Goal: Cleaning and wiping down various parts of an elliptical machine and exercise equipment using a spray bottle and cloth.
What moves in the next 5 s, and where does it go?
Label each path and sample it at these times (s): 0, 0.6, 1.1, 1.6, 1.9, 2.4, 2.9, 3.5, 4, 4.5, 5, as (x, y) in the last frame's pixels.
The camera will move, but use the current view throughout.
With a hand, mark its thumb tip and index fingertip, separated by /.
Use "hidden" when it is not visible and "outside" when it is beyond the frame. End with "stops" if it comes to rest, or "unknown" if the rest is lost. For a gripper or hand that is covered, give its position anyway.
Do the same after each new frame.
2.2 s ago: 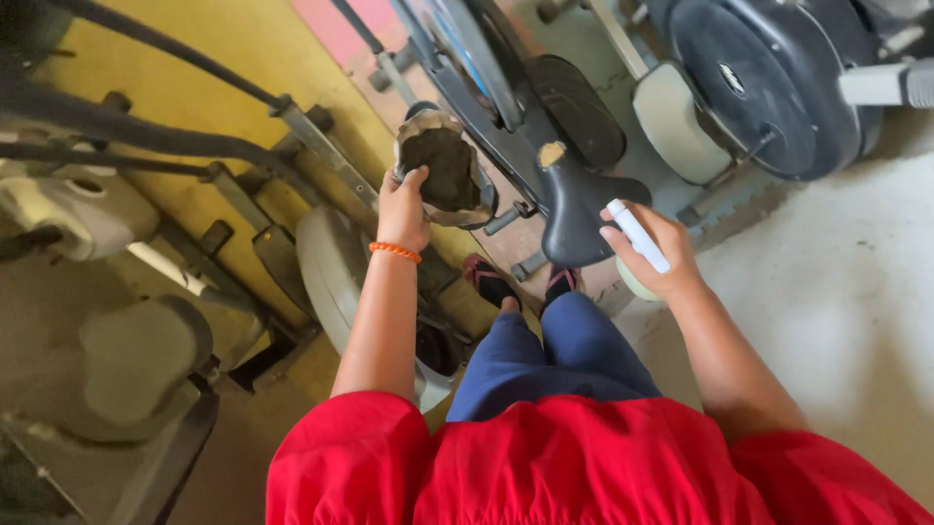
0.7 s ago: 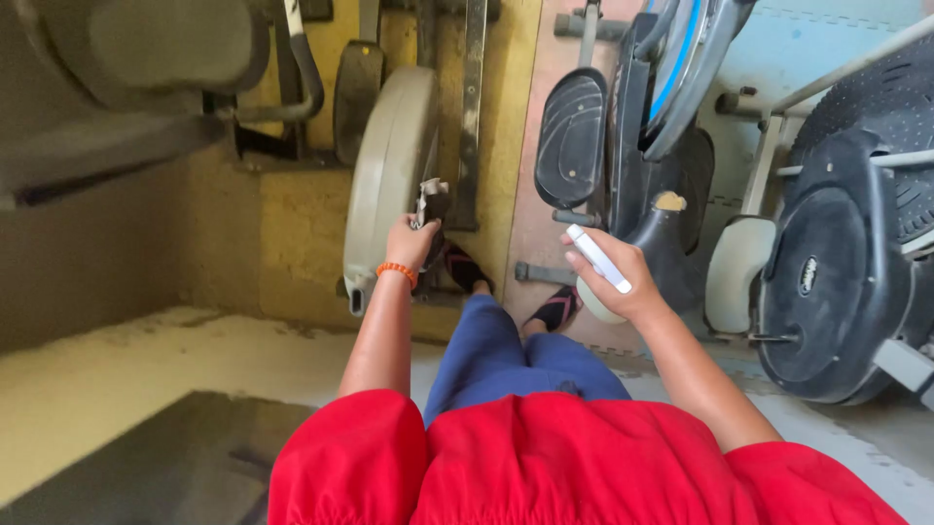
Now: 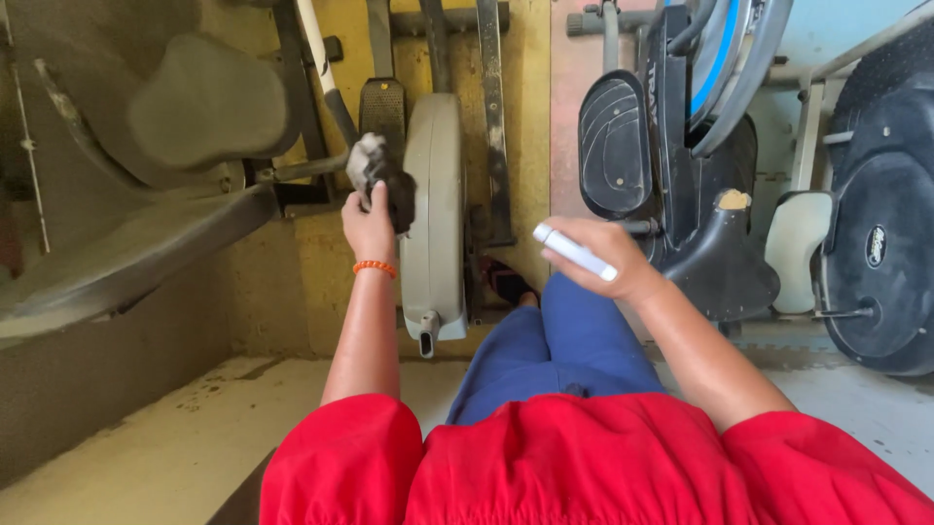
white spray bottle: (576, 255) (553, 217) outside outside outside outside outside outside outside outside outside
dirty grey cloth: (381, 178) (355, 201) outside outside outside outside outside outside outside outside outside
left hand: (382, 187)/(374, 213) (347, 182)/(349, 189) outside outside outside outside outside outside outside outside outside
right hand: (547, 254)/(544, 229) (516, 212)/(509, 192) outside outside outside outside outside outside outside outside outside

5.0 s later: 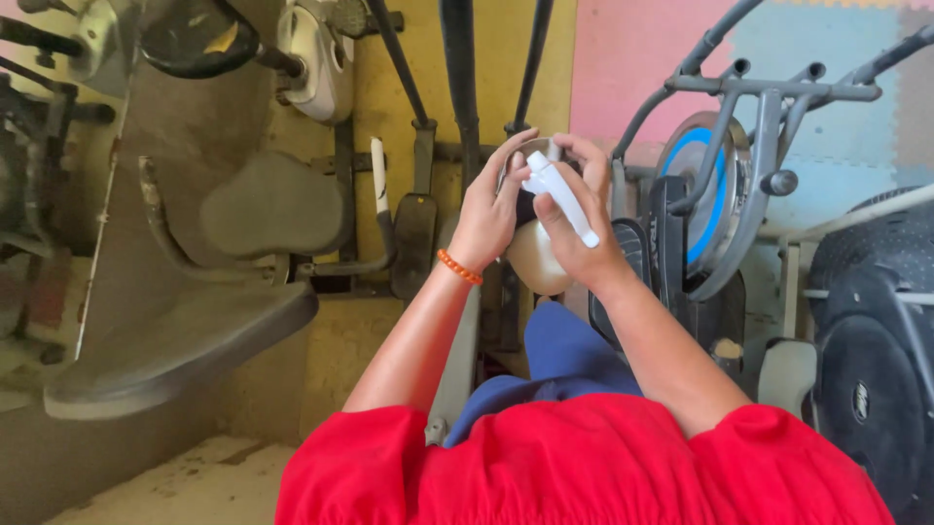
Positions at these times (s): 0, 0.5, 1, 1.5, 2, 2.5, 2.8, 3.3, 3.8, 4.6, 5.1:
white spray bottle: (552, 222) (597, 73) (676, 4) (674, 13) (677, 19) (668, 30) (668, 32) (671, 33) (631, 23) outside outside
dirty grey cloth: (525, 178) (496, 45) outside outside outside outside outside outside (466, 80) outside outside
left hand: (524, 161)/(530, 130) (454, 1)/outside outside outside outside outside outside outside (438, 80)/(428, 76) outside outside
right hand: (538, 200)/(528, 172) (602, 37)/(577, 11) outside outside outside outside/(645, 4) outside/(646, 8) (672, 2)/(651, 8) outside/(606, 5) outside outside

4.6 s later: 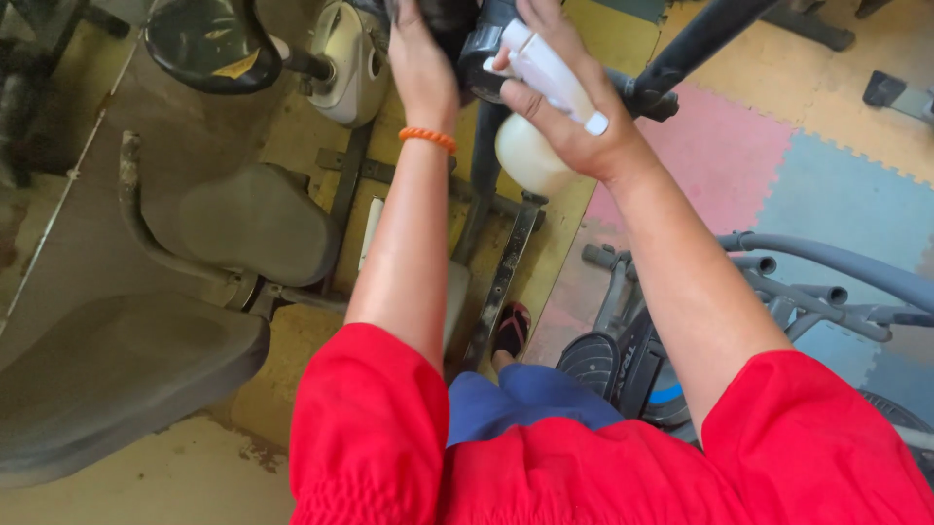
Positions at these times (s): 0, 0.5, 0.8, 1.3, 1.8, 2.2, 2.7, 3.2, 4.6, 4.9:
white spray bottle: (543, 105) (539, 131) (545, 126) (545, 133) (543, 128) (547, 147) (610, 215) (624, 245) (543, 153) (477, 128)
dirty grey cloth: (445, 26) (422, 10) (417, 105) outside (437, 85) (487, 61) (583, 15) (578, 110) (620, 174) (668, 111)
left hand: (406, 15)/(420, 2) (451, 71)/(453, 11) (424, 131)/(396, 104) (479, 47)/(477, 17) (440, 97)/(442, 75) (511, 136)/(517, 117) (568, 14)/outside (592, 153)/(584, 147) (582, 168)/(571, 121) (523, 139)/(532, 40)
right hand: (501, 100)/(520, 22) (498, 120)/(489, 110) (498, 116)/(492, 110) (504, 123)/(495, 110) (502, 120)/(492, 109) (504, 138)/(492, 124) (587, 195)/(586, 165) (599, 228)/(595, 206) (612, 176)/(603, 155) (699, 116)/(727, 76)

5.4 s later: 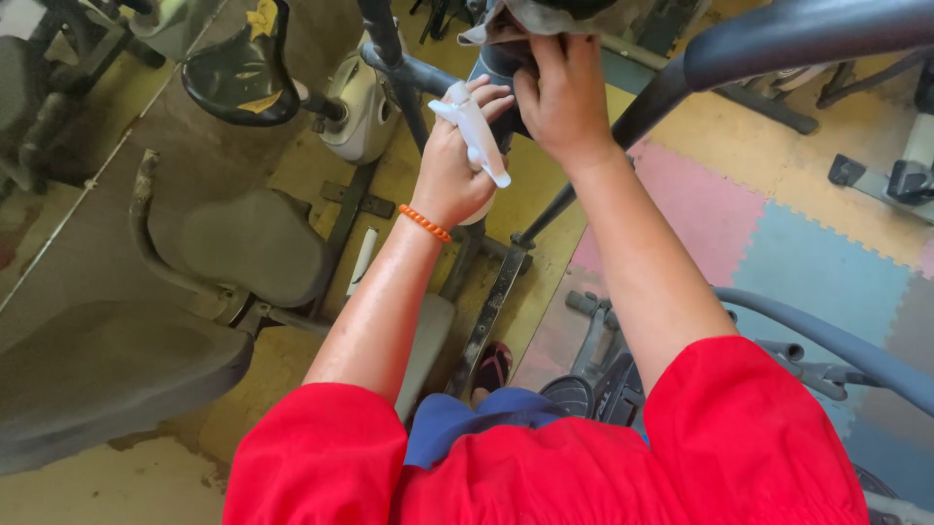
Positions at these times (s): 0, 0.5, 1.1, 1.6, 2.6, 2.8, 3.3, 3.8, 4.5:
white spray bottle: (471, 146) (474, 140) (473, 142) (476, 138) (472, 136) (476, 135) (477, 136) (476, 137) (495, 262)
dirty grey cloth: (537, 17) (552, 45) (567, 73) (562, 135) (582, 104) (571, 105) (576, 158) (556, 105) (600, 305)
left hand: (499, 158)/(515, 99) (502, 152)/(520, 101) (500, 151)/(516, 99) (502, 151)/(520, 97) (498, 146)/(518, 94) (493, 148)/(521, 95) (495, 148)/(522, 95) (498, 150)/(520, 98) (515, 276)/(544, 232)
right hand: (530, 65)/(519, 13) (539, 11)/outside (558, 76)/(582, 24) (543, 178)/(541, 139) (540, 122)/(545, 95) (538, 147)/(536, 111) (571, 202)/(576, 179) (554, 144)/(547, 112) (625, 316)/(631, 292)

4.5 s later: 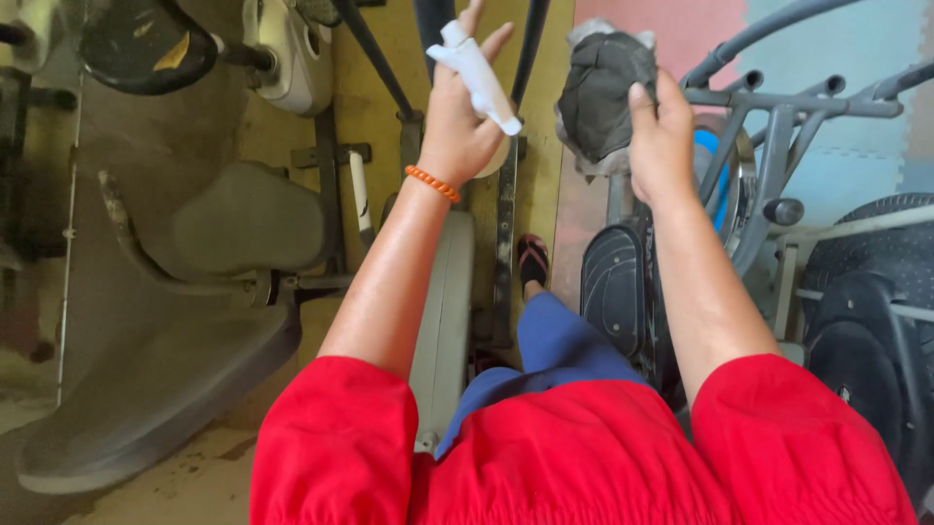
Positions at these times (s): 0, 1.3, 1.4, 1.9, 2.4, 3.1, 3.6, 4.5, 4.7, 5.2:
white spray bottle: (477, 93) outside outside outside (410, 61) (349, 68) (362, 83) (398, 139) (420, 180) (455, 248)
dirty grey cloth: (604, 96) outside outside outside (455, 8) outside (380, 13) (416, 78) (426, 124) (444, 202)
left hand: (504, 103)/(515, 27) outside outside outside (446, 51)/(422, 39) (377, 26)/(348, 24) (385, 44)/(357, 45) (423, 101)/(392, 99) (432, 138)/(403, 143) (458, 213)/(433, 225)
right hand: (634, 94)/(631, 64) outside outside outside outside outside outside (427, 52)/(402, 65) (428, 100)/(405, 115) (444, 187)/(429, 203)

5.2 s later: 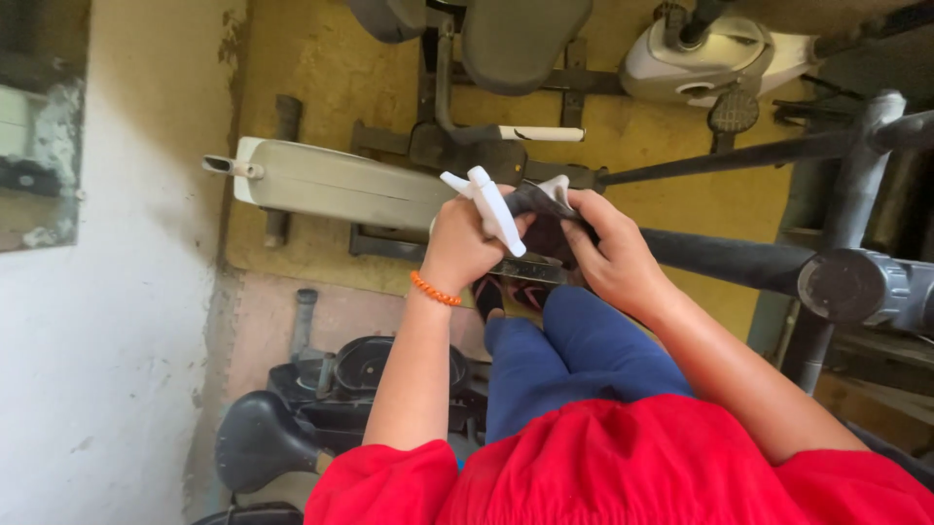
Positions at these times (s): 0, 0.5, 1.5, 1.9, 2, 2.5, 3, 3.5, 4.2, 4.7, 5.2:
white spray bottle: (490, 214) (461, 240) (487, 238) (479, 266) (478, 271) (444, 343) (444, 369) (422, 391) (397, 386) (336, 307) (257, 312)
dirty grey cloth: (546, 213) (507, 231) (530, 221) (512, 242) (503, 244) (459, 298) (462, 320) (431, 339) (419, 331) (359, 253) (274, 260)
left hand: (529, 225)/(518, 193) (499, 239)/(479, 217) (512, 233)/(495, 229) (497, 256)/(484, 265) (496, 262)/(485, 267) (459, 323)/(437, 324) (466, 340)/(442, 343) (437, 360)/(417, 362) (415, 357)/(399, 359) (356, 278)/(330, 277) (267, 287)/(249, 287)
right hand: (565, 218)/(550, 198) (528, 227)/(508, 218) (543, 222)/(524, 207) (519, 233)/(499, 225) (512, 236)/(491, 226) (660, 335)/(653, 302) (678, 306)/(677, 296) (805, 361)/(804, 360) (791, 397)/(784, 404) (743, 395)/(739, 394) (494, 297)/(447, 270)

